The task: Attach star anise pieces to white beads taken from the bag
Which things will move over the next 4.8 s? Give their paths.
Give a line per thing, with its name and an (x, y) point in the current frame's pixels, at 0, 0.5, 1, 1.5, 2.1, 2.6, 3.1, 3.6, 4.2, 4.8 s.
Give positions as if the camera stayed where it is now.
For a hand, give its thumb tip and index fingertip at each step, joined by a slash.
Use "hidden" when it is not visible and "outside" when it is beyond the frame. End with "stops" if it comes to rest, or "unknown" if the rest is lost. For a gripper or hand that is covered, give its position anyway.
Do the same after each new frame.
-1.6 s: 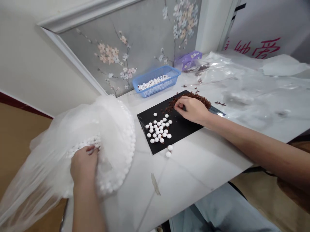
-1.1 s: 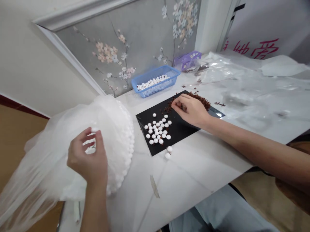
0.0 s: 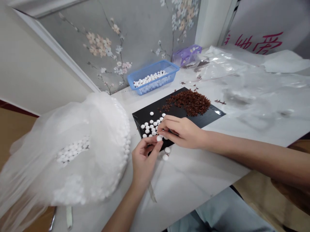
white bead: (159, 139) (158, 139) (158, 139) (157, 140) (158, 139) (159, 140) (147, 133) (145, 133) hidden hidden
left hand: (160, 142)/(159, 140) (160, 142)/(159, 141) (159, 142)/(159, 140) (159, 142)/(157, 140) (159, 142)/(157, 141) (160, 143)/(158, 141) (148, 137)/(147, 133) (145, 136)/(145, 132) (79, 144)/(79, 140) (90, 151)/(86, 153)
right hand: (162, 133)/(161, 134) (162, 135)/(160, 136) (164, 141)/(158, 138) (165, 141)/(158, 141) (164, 143)/(157, 140) (161, 144)/(159, 142) (172, 118)/(168, 110) (191, 105)/(188, 106) (183, 102)/(181, 103) (175, 108)/(172, 107)

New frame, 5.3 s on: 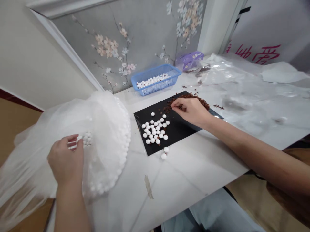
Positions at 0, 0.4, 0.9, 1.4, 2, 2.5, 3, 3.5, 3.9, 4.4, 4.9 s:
white bead: (79, 137) (121, 130) (157, 138) (159, 139) (157, 138) (156, 139) (155, 137) (155, 138) (154, 142) (154, 155) (154, 169)
brown star anise piece: (171, 107) (168, 105) (161, 122) (158, 134) hidden hidden hidden hidden hidden hidden hidden
left hand: (85, 140)/(82, 136) (121, 137)/(119, 128) (156, 139)/(156, 137) (159, 141)/(159, 139) (156, 139)/(155, 138) (156, 140)/(155, 138) (155, 140)/(154, 138) (156, 141)/(155, 139) (156, 146)/(155, 143) (143, 144)/(147, 132) (91, 144)/(88, 145)
right hand: (176, 109)/(172, 108) (173, 108)/(167, 107) (164, 125)/(163, 124) (163, 134)/(161, 136) (161, 141)/(157, 136) (161, 142)/(157, 140) (161, 139)/(156, 138) (161, 141)/(158, 142) (178, 114)/(177, 112) (185, 107)/(183, 108) (183, 108)/(181, 110)

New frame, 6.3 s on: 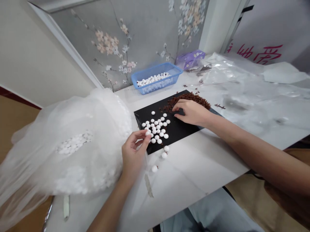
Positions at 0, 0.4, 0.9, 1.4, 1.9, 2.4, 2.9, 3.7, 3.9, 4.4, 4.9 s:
white bead: (148, 133) (149, 133) (159, 140) (159, 140) (157, 139) (157, 138) (157, 138) (169, 114) stops
brown star anise piece: hidden (172, 111) (158, 129) (158, 134) hidden hidden hidden hidden hidden hidden hidden
left hand: (149, 136)/(148, 134) (151, 136)/(149, 134) (158, 142)/(157, 139) (159, 141)/(158, 139) (157, 140)/(156, 138) (157, 140)/(156, 138) (157, 140)/(156, 137) (91, 143)/(90, 142) (88, 147)/(87, 144) (91, 144)/(85, 148) (88, 152)/(83, 152)
right hand: (176, 115)/(173, 112) (176, 111)/(173, 113) (161, 128)/(163, 129) (162, 133)/(162, 136) (161, 140)/(159, 136) (161, 142)/(158, 138) (161, 142)/(158, 140) (177, 111)/(175, 110) (186, 107)/(179, 107) (182, 110)/(179, 110) (183, 110)/(180, 110)

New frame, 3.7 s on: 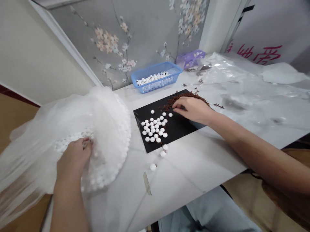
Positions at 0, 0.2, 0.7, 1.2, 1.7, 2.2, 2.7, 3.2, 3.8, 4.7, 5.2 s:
white bead: hidden hidden hidden hidden hidden (121, 126) (149, 135) (160, 140) (159, 140) (149, 134) (144, 133)
brown star anise piece: hidden hidden hidden hidden hidden hidden (178, 101) (159, 130) (157, 135) (158, 135) (162, 138)
left hand: (90, 142)/(89, 140) (87, 146)/(86, 142) (90, 143)/(84, 146) (87, 150)/(82, 150) (88, 144)/(87, 145) (123, 133)/(119, 124) (151, 139)/(148, 133) (160, 141)/(160, 137) (158, 140)/(159, 139) (147, 135)/(149, 136) (142, 133)/(144, 132)
right hand: (176, 110)/(174, 109) (185, 107)/(179, 106) (182, 109)/(178, 110) (182, 109)/(180, 110) (183, 105)/(178, 103) (180, 114)/(178, 112) (180, 103)/(178, 103) (162, 130)/(161, 131) (162, 133)/(160, 136) (162, 135)/(161, 136) (167, 137)/(163, 140)

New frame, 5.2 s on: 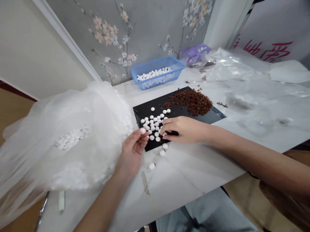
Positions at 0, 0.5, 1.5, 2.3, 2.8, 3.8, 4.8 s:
white bead: (143, 131) (147, 132) (151, 136) (152, 137) (152, 137) (151, 138) (149, 139)
brown star anise piece: (161, 136) (159, 131) (155, 136) (155, 137) (155, 136) hidden hidden
left hand: (141, 131)/(143, 130) (147, 133)/(148, 131) (155, 140)/(150, 135) (155, 141)/(150, 136) (154, 140)/(150, 137) (154, 142)/(150, 138) (150, 141)/(147, 143)
right hand: (166, 136)/(162, 138) (164, 131)/(160, 132) (155, 138)/(159, 139) (155, 138)/(160, 137) (156, 137)/(155, 135) (156, 137)/(155, 137) (156, 146)/(151, 148)

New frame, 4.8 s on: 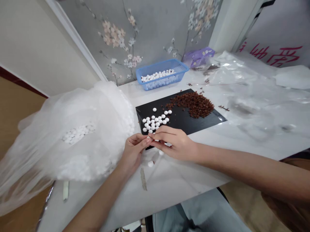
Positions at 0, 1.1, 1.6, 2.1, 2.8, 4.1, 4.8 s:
white bead: (149, 137) (165, 110) (165, 116) hidden hidden hidden hidden
cluster of white beads: (155, 122) (155, 122) (155, 122) (160, 129) (154, 129) (148, 132) (149, 131)
left hand: (150, 139)/(146, 141) (147, 164)/(151, 152) (162, 156)/(151, 131) (165, 140)/(152, 121) (142, 112)/(147, 109) (139, 128)/(137, 118) (129, 124)/(133, 119)
right hand: (154, 144)/(150, 145) (168, 111)/(167, 110) (167, 117)/(164, 115) (167, 118)/(166, 115) (157, 144)/(151, 111) (149, 137)/(149, 123) (148, 127)/(148, 120)

